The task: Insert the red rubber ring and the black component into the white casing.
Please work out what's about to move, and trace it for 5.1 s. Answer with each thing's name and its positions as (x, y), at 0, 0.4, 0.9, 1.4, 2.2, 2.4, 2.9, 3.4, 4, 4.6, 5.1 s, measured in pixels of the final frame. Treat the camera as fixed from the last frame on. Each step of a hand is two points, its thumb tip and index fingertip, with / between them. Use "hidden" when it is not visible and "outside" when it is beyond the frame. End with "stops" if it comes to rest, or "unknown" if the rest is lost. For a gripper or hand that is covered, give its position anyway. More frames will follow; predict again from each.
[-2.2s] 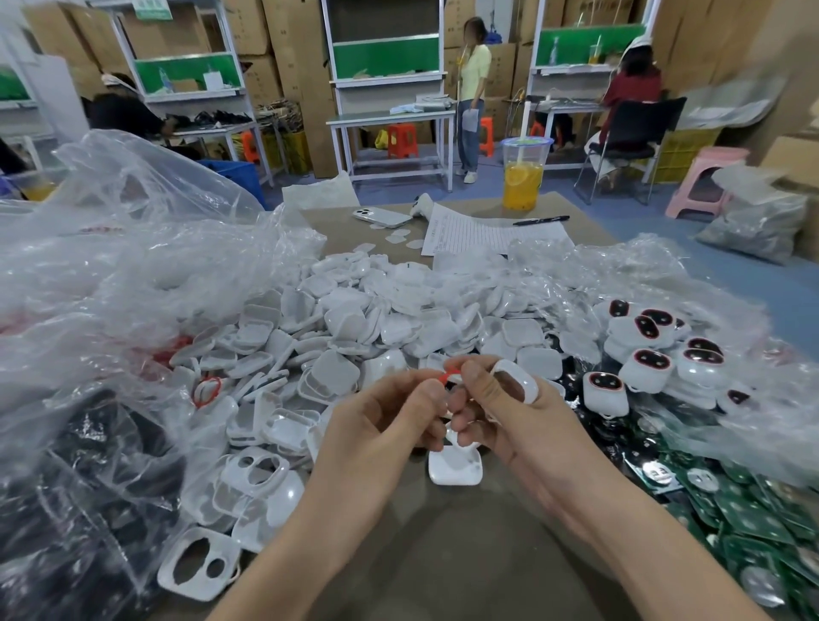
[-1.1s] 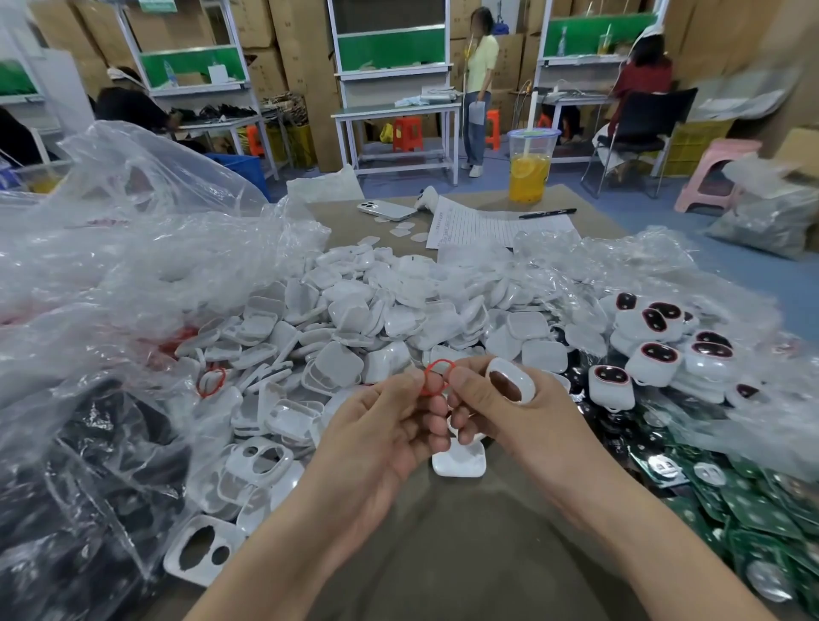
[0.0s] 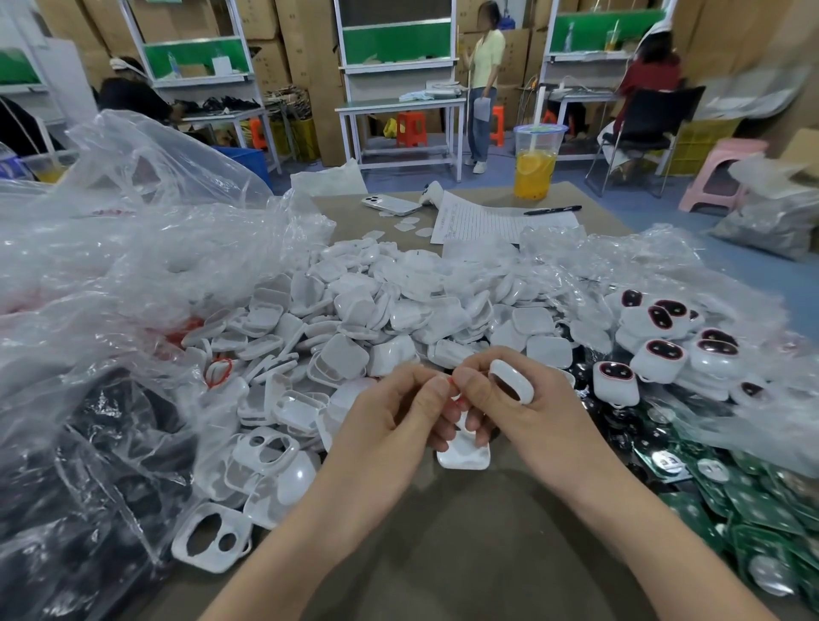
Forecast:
red rubber ring: (453, 388) (448, 389) (431, 360) (444, 373) (451, 370) (450, 371) (450, 371) (450, 374) (447, 380) stops
white casing with cutouts: (511, 380) (502, 385) (493, 399) (479, 392) (455, 380) (455, 383) (454, 388) (454, 391) (451, 396) stops
left hand: (441, 380)/(459, 404) (445, 381)/(461, 401) (440, 373)/(437, 343) (455, 386)/(452, 361) (452, 386)/(457, 360) (450, 388)/(458, 363) (446, 390)/(454, 363) (436, 386)/(444, 339) (440, 389)/(442, 354) (437, 403)/(442, 378) (432, 392)/(447, 371)
right hand: (456, 371)/(456, 387) (453, 373)/(450, 392) (480, 345)/(438, 379) (467, 366)/(455, 362) (460, 375)/(428, 360) (456, 375)/(424, 366) (455, 378)/(420, 375) (459, 366)/(428, 364) (455, 376)/(419, 377) (452, 382)/(414, 372) (453, 379)/(418, 367)

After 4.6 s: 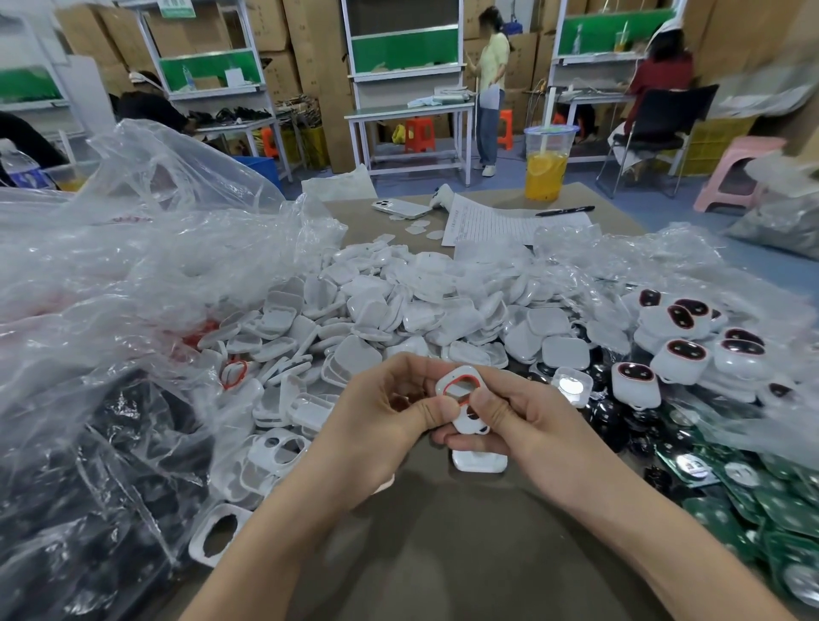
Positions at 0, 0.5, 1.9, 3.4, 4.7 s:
red rubber ring: (462, 385) (462, 386) (457, 398) (499, 363) hidden
white casing with cutouts: (465, 399) (464, 397) (463, 404) (499, 374) (594, 339)
left hand: (454, 405)/(458, 379) (449, 393)/(463, 372) (436, 405)/(457, 393) (240, 368)/(207, 367) (505, 475)/(493, 454)
right hand: (469, 382)/(430, 372) (470, 380)/(434, 367) (450, 417)/(424, 390) (500, 358)/(480, 341) (581, 313)/(556, 310)

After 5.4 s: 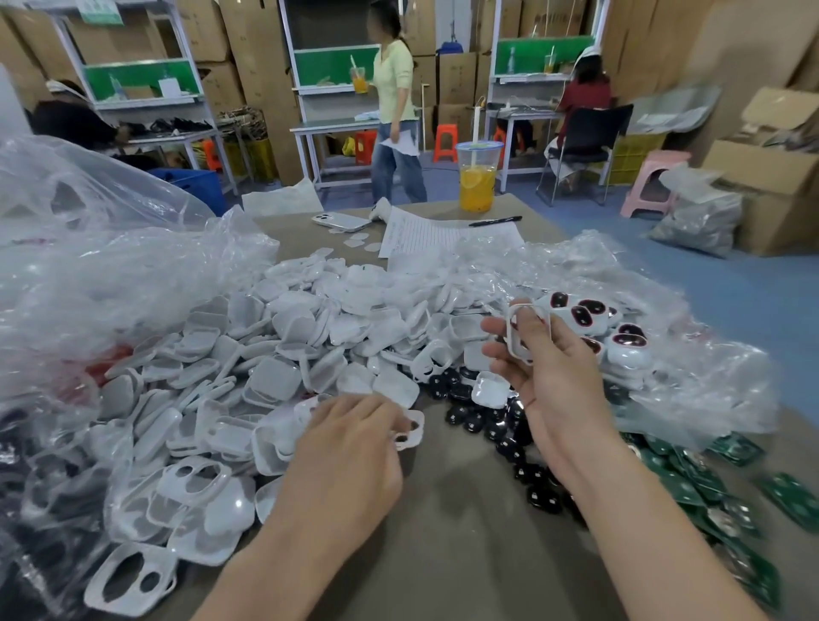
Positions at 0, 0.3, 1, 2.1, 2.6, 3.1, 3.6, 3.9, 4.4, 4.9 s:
white casing with cutouts: (527, 332) (519, 335) (438, 359) (400, 369) (422, 405) (450, 483) (460, 480) (457, 492) (444, 524) (433, 560)
black oval component: hidden hidden (404, 357) (399, 360) (419, 396) (451, 466) (463, 466) (462, 477) (454, 515) (446, 557)
left hand: (372, 450)/(399, 441) (469, 423)/(452, 417) (396, 352)/(410, 350) (404, 349)/(398, 330) (375, 400)/(387, 375) (268, 506)/(277, 463) (194, 437)/(217, 418) (202, 449)/(223, 423) (189, 460)/(226, 440) (306, 462)/(299, 468)
right hand: (522, 308)/(506, 307) (516, 324)/(499, 314) (443, 348)/(429, 334) (416, 371)/(393, 340) (421, 387)/(409, 383) (454, 449)/(457, 450) (464, 454)/(475, 456) (462, 466)/(474, 475) (458, 499)/(483, 513) (454, 511)/(465, 495)

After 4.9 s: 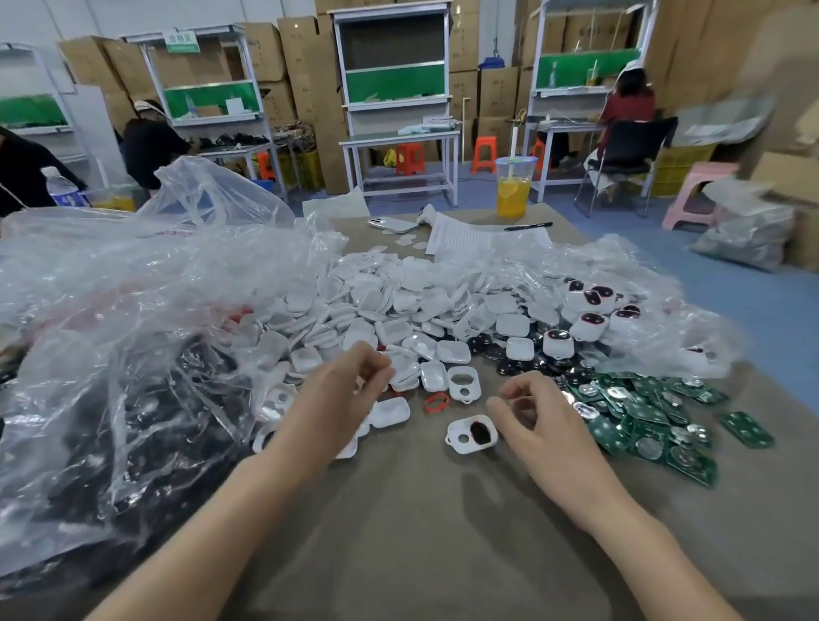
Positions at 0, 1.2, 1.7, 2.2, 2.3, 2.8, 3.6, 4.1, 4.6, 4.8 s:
white casing with cutouts: (471, 434) (479, 378) (474, 378) (471, 383) (469, 382) (466, 389) (468, 391) (464, 413) stops
black oval component: (480, 433) (488, 381) (481, 382) (478, 387) (476, 387) (473, 392) (476, 393) (470, 413) stops
left hand: (389, 372)/(385, 374) (448, 364)/(448, 360) (459, 369)/(461, 364) (460, 372)/(457, 359) (461, 372)/(462, 362) (459, 380)/(478, 365) (464, 384)/(476, 371) (453, 404)/(465, 400) (458, 398)/(463, 392) (429, 382)/(431, 383)
right hand: (486, 403)/(494, 398) (489, 374)/(492, 370) (479, 373)/(487, 373) (475, 380)/(486, 377) (472, 379)/(483, 376) (471, 383)/(478, 379) (473, 386)/(483, 384) (467, 400)/(469, 403) (477, 388)/(468, 388) (494, 370)/(476, 367)

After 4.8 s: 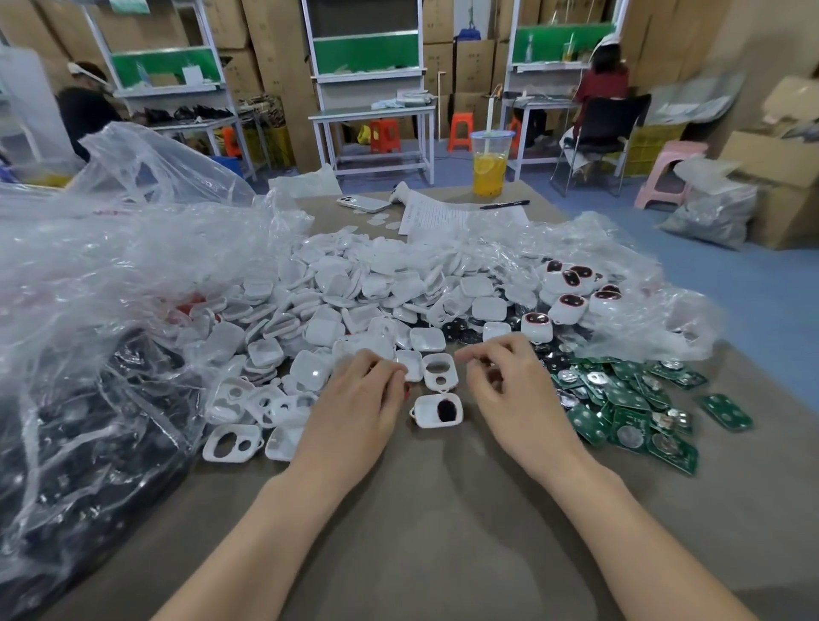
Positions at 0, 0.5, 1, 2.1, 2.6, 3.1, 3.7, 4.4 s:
translucent plastic insert: hidden hidden hidden hidden hidden hidden (458, 302) (424, 319)
left hand: (399, 373)/(402, 374) (375, 324)/(376, 329) (374, 323)/(378, 324) (351, 331)/(358, 328) (355, 332)/(362, 329) (355, 334)/(360, 332) (379, 317)/(391, 308) (414, 313)/(420, 336)
right hand: (470, 359)/(450, 356) (468, 317)/(471, 291) (475, 320)/(461, 314) (428, 264)/(420, 251) (430, 236)/(424, 216) (429, 253)/(429, 260) (468, 292)/(456, 276) (440, 312)/(426, 294)

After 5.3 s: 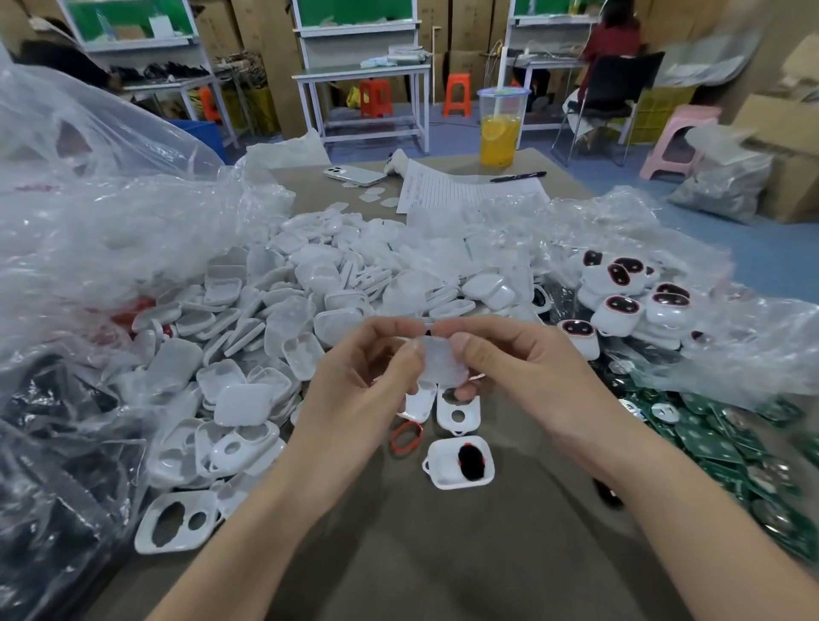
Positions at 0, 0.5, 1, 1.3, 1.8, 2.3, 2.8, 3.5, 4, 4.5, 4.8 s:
translucent plastic insert: (440, 362) (439, 368) (454, 370) (452, 374) (458, 452) (463, 460) stops
left hand: (417, 343)/(424, 335) (447, 394)/(443, 381) (449, 391)/(438, 385) (437, 402)/(434, 406) (438, 468)/(435, 470) (444, 472)/(440, 475) (453, 475)/(449, 476) (418, 459)/(437, 468) (416, 461)/(439, 469) (350, 398)/(368, 384) (384, 404)/(378, 377)
right hand: (452, 341)/(436, 330) (451, 348)/(434, 337) (475, 350)/(450, 345) (510, 312)/(470, 315) (491, 501)/(452, 401) (481, 494)/(444, 409) (480, 495)/(450, 423) (480, 490)/(469, 470) (482, 489)/(470, 467) (486, 452)/(473, 429) (522, 383)/(507, 346)

